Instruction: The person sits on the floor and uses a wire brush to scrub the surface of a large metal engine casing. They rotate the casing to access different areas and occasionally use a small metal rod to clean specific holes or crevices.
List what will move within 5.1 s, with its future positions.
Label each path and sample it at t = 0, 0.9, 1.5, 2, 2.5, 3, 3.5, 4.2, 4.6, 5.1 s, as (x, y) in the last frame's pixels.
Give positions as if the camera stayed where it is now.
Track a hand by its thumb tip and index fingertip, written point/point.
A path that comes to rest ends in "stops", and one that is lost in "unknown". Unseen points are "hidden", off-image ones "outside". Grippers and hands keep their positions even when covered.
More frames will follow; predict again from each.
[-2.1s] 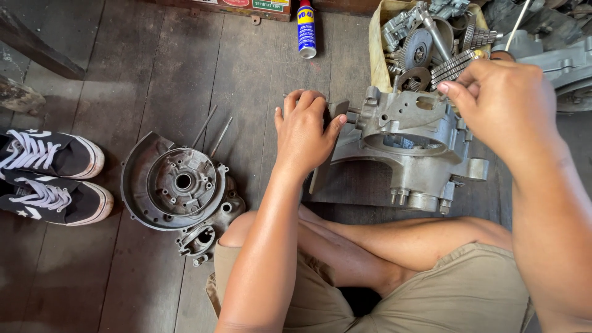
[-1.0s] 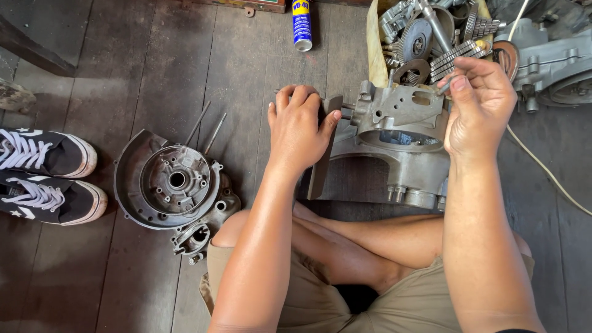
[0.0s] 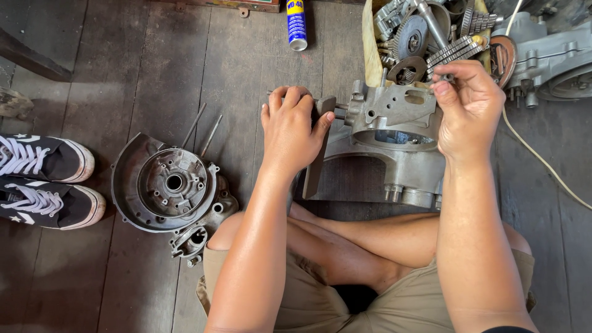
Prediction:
small cylindrical metal sleeve: (442, 80) (443, 82) (476, 72) (446, 80) (439, 84) (440, 83) (443, 81) (447, 78) stops
right hand: (432, 83)/(441, 72) (442, 85)/(446, 69) (482, 72)/(490, 55) (450, 82)/(463, 68) (445, 87)/(452, 70) (447, 84)/(452, 70) (440, 81)/(441, 69) (429, 79)/(447, 77) (438, 80)/(452, 76) (434, 81)/(454, 77)

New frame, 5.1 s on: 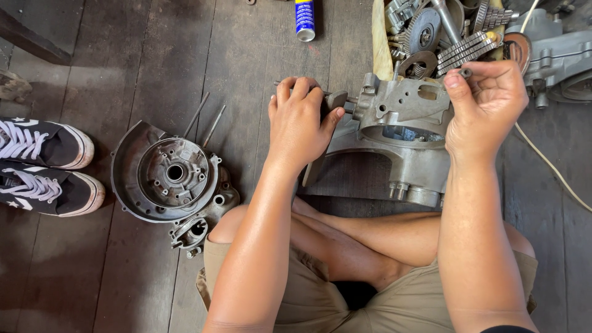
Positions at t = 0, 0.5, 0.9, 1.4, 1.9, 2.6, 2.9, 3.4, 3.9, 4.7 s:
small cylindrical metal sleeve: (465, 73) (462, 73) (462, 74) (463, 73) (457, 79) (460, 76) (461, 74) (453, 79) (454, 76) (448, 74)
right hand: (450, 76)/(472, 72) (444, 75)/(469, 70) (444, 77)/(469, 72) (449, 79)/(459, 62) (457, 83)/(457, 64) (450, 81)/(461, 59) (444, 78)/(474, 70) (466, 76)/(467, 58) (442, 76)/(448, 67) (434, 75)/(446, 69)

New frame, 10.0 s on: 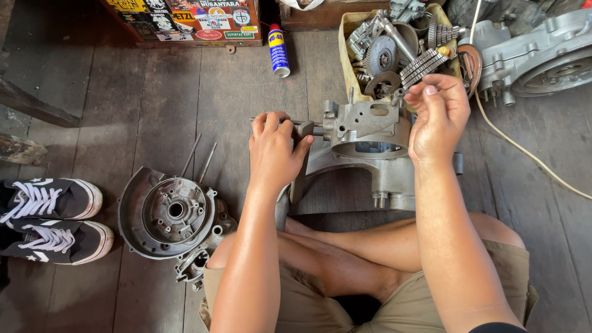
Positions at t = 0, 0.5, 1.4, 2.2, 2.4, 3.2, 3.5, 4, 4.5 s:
right hand: (429, 86)/(428, 80) (397, 94)/(399, 85) (391, 91)/(399, 88) (394, 102)/(387, 82) (392, 92)/(384, 92) (396, 89)/(402, 76) (389, 93)/(396, 88) (398, 100)/(395, 88) (397, 97)/(409, 92)

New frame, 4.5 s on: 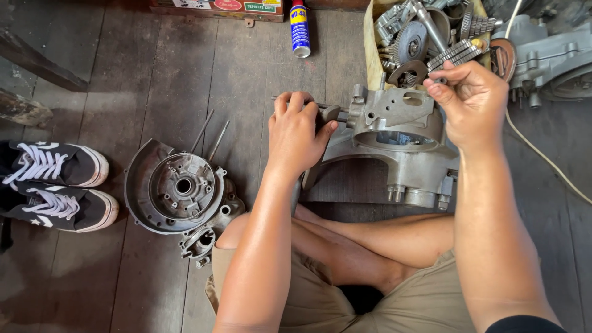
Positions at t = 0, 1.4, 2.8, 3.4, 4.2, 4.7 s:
flat dark metal file: (317, 151) (318, 150) (318, 151) (379, 174) (438, 181) (448, 184)
left hand: (333, 125)/(315, 121) (333, 125)/(315, 120) (334, 125)/(315, 123) (377, 152)/(357, 156) (327, 114)/(318, 102) (322, 117)/(318, 109)
right hand: (429, 87)/(443, 83) (429, 85)/(437, 75) (431, 84)/(436, 73) (378, 200)/(391, 175) (448, 200)/(459, 180) (454, 211)/(467, 195)

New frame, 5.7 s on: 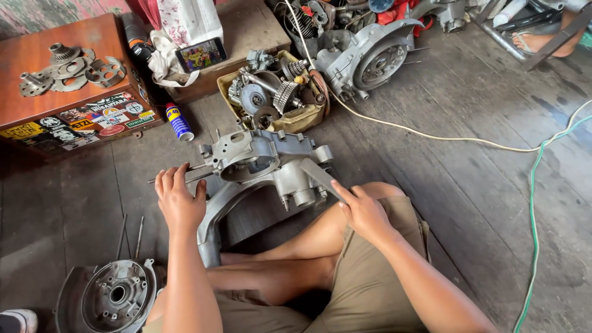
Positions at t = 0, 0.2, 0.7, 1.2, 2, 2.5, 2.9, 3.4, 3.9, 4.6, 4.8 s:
flat dark metal file: (326, 180) (327, 181) (316, 197) (320, 195) (322, 183) (322, 184) (327, 180) (320, 182) (321, 188) (317, 193) (325, 187)
left hand: (204, 182)/(187, 166) (203, 182)/(185, 165) (205, 185)/(186, 168) (203, 183)/(184, 165) (201, 181)/(185, 163) (199, 180)/(181, 161) (193, 181)/(185, 163) (188, 180)/(184, 165) (191, 182)/(184, 165) (199, 191)/(178, 164) (201, 191)/(178, 164)
right hand: (343, 205)/(333, 183) (343, 209)/(334, 186) (339, 217)/(325, 197) (336, 217)/(328, 197) (337, 211)/(333, 186) (336, 208)/(330, 185) (339, 205)/(337, 183) (336, 207)/(332, 185) (333, 213)/(328, 194) (332, 218)/(326, 197) (337, 215)/(335, 193)

